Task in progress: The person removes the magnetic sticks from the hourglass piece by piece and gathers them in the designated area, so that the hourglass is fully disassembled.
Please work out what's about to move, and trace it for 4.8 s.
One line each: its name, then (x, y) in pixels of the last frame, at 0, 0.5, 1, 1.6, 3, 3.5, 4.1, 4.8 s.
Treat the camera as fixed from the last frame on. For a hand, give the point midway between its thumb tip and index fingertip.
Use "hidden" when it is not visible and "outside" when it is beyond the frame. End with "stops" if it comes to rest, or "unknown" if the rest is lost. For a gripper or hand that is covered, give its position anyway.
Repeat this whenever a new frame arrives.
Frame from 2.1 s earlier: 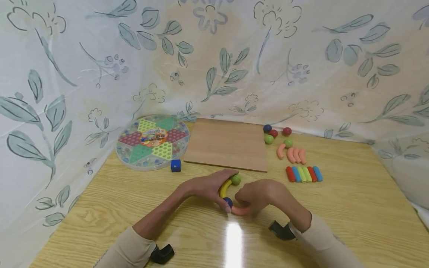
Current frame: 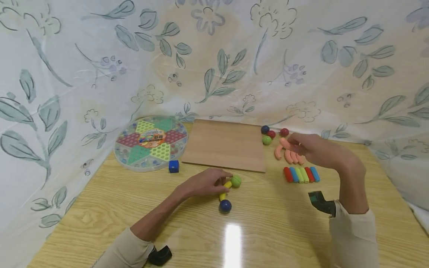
pink curved magnetic stick: (288, 145) (304, 144) (309, 153) (305, 157) hidden (305, 157) stops
green magnetic ball: (236, 181) (236, 181) (236, 181) (236, 181) (236, 181) (234, 180) (235, 181) (245, 169)
right hand: (288, 152) (307, 148) (315, 156) (314, 161) (256, 165) (233, 186) (232, 188) (242, 174)

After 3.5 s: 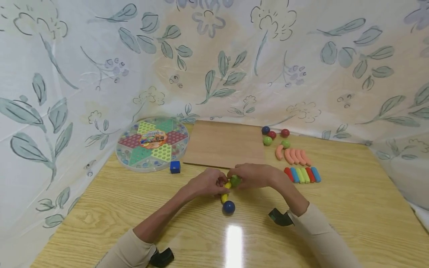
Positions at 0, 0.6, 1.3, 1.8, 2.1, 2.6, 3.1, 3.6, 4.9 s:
green magnetic ball: (235, 180) (235, 181) (246, 169) (280, 147) (310, 140) (316, 151) (302, 141) stops
yellow curved magnetic stick: (225, 192) (225, 193) (225, 193) (226, 193) (226, 193) (226, 193) (226, 192) (227, 192) (235, 195)
left hand: (229, 190) (229, 191) (230, 191) (230, 190) (230, 191) (230, 191) (231, 190) (232, 187) (231, 204)
right hand: (234, 186) (233, 188) (243, 174) (277, 151) (304, 141) (324, 145) (324, 139) (308, 136) (240, 198)

